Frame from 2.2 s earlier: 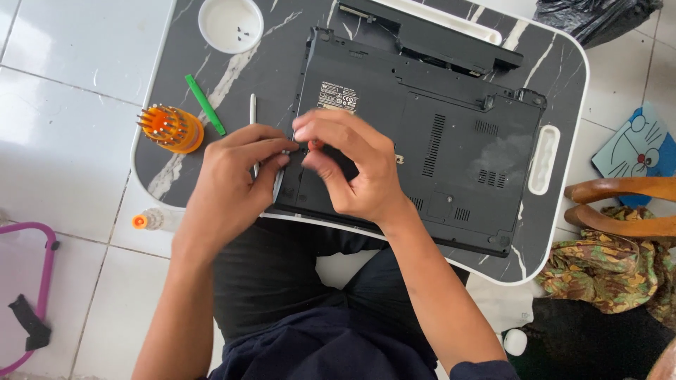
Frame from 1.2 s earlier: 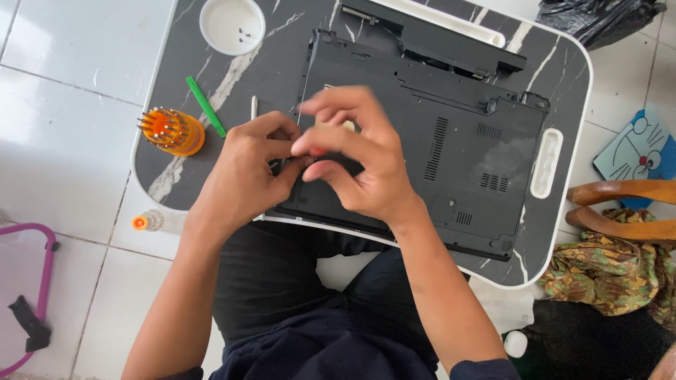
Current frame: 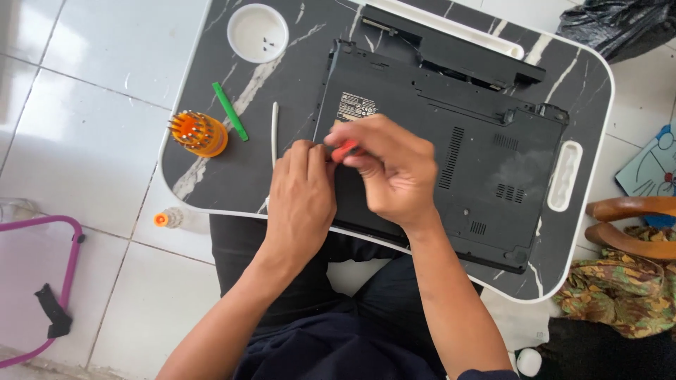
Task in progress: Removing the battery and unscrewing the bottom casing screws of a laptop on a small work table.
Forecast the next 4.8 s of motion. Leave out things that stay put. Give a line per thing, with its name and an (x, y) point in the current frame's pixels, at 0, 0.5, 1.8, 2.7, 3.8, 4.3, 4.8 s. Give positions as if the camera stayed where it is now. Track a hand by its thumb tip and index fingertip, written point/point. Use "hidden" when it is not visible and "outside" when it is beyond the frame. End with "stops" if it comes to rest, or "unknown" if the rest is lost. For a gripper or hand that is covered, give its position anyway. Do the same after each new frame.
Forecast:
red-handled screwdriver: (344, 151) (420, 110) (295, 207) (281, 208) (282, 207) (287, 194) (291, 190)
left hand: (332, 165)/(329, 155) (255, 63)/(259, 52) (281, 208)/(269, 200) (299, 213)/(283, 202) stops
right hand: (342, 153)/(339, 135) (429, 107)/(454, 72) (278, 214)/(283, 202) (283, 214)/(268, 210) (283, 202)/(263, 204) (279, 206)/(264, 180) (280, 202)/(263, 179)

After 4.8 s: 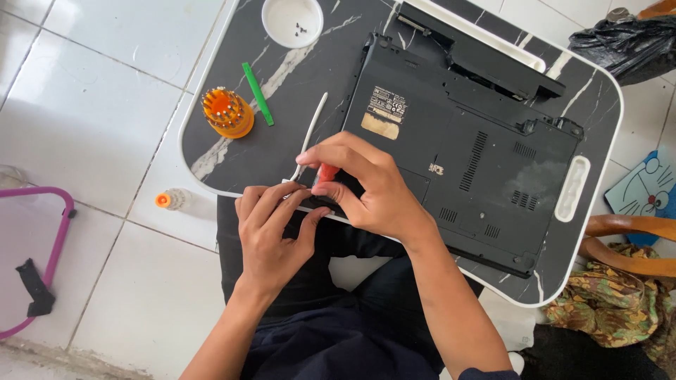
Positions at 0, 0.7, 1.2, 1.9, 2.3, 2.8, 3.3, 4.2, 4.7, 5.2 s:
red-handled screwdriver: (326, 173) (406, 145) (554, 166) (609, 211) (598, 214) (598, 218) (588, 214) (621, 217) (643, 211) (594, 191)
black laptop: (449, 155) (449, 155) (449, 155) (449, 155) (449, 155) (449, 155) (446, 169) (466, 170) stops
left hand: (325, 200)/(312, 189) (328, 202)/(314, 190) (378, 214)/(361, 169) (389, 228)/(385, 152) (390, 223)/(387, 152) (496, 177)/(485, 104) (503, 156)/(489, 113) (400, 188)/(425, 158) unknown
right hand: (312, 184)/(300, 159) (395, 154)/(422, 92) (567, 161)/(587, 130) (628, 206)/(638, 190) (622, 206)/(625, 187) (619, 208)/(620, 189) (610, 201)/(611, 185) (639, 203)/(644, 186) (649, 206)/(655, 188) (586, 186)/(596, 165)

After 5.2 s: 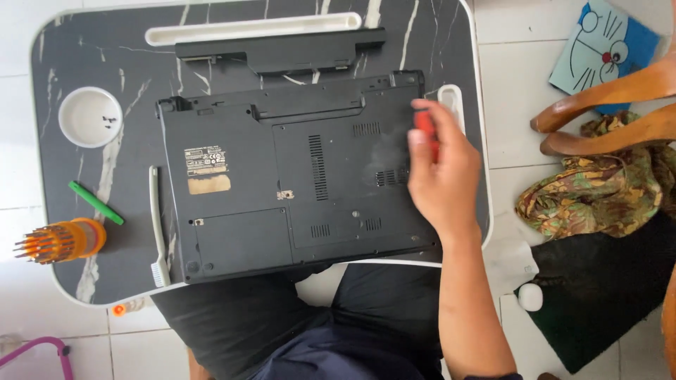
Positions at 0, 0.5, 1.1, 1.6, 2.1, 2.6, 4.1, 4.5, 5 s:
red-handled screwdriver: (426, 132) (292, 97) (296, 95) (280, 124) (261, 160) (156, 184) (141, 267) (126, 251) (139, 265)
thin metal pry tool: hidden hidden (170, 353) (237, 197) (242, 176) (174, 194) (159, 277) (140, 257) (158, 276)
left hand: (204, 369)/(184, 348) (199, 319)/(186, 310) (183, 364)/(181, 360) (229, 243)/(236, 231) (228, 216)/(230, 199) (153, 251)/(139, 241) (180, 277)/(164, 279) (180, 280)/(165, 280) (184, 278)/(171, 280)
right hand: (416, 131)/(414, 103) (300, 102)/(293, 84) (304, 113)/(291, 83) (287, 131)/(264, 111) (237, 178)/(228, 160) (160, 201)/(168, 213) (144, 284)/(157, 293) (129, 263)/(143, 279) (143, 288)/(154, 296)

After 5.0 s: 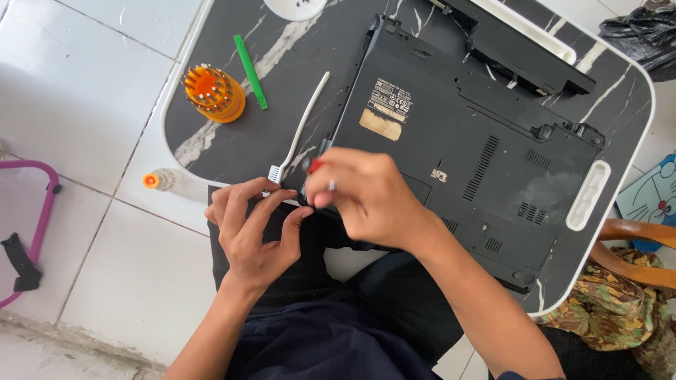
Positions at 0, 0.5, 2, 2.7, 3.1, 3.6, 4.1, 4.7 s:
red-handled screwdriver: (315, 166) (323, 176) (449, 151) (568, 192) (582, 246) (573, 263) (524, 287) (501, 282)
thin metal pry tool: (326, 189) (332, 199) (435, 132) (344, 143) (378, 116) (330, 113) (316, 117) (314, 113)
left hand: (308, 199)/(296, 192) (308, 198)/(301, 193) (381, 155)/(394, 136) (341, 159)/(351, 146) (370, 137)/(383, 128) (314, 125)/(330, 86) (303, 127)/(299, 119) (303, 126)/(304, 109)
right hand: (309, 191)/(306, 204) (313, 191)/(315, 211) (440, 147)/(430, 116) (584, 193)/(587, 166) (586, 248)/(617, 224) (575, 270)/(602, 241) (509, 285)/(544, 280) (490, 281)/(512, 295)

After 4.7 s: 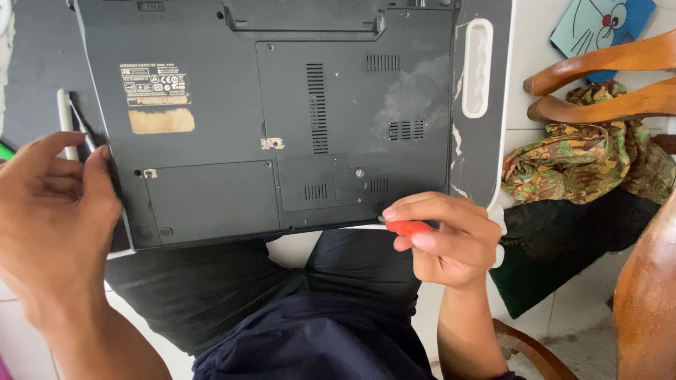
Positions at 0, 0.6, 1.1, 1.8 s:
red-handled screwdriver: (408, 226) (404, 225) (405, 221) (396, 217)
left hand: (100, 160)/(81, 140) (311, 233)/(319, 218) (360, 224)/(363, 196) (361, 223)/(363, 195)
right hand: (400, 226)/(418, 241) (408, 251)/(407, 242) (407, 241)/(410, 238) (402, 234)/(400, 232)

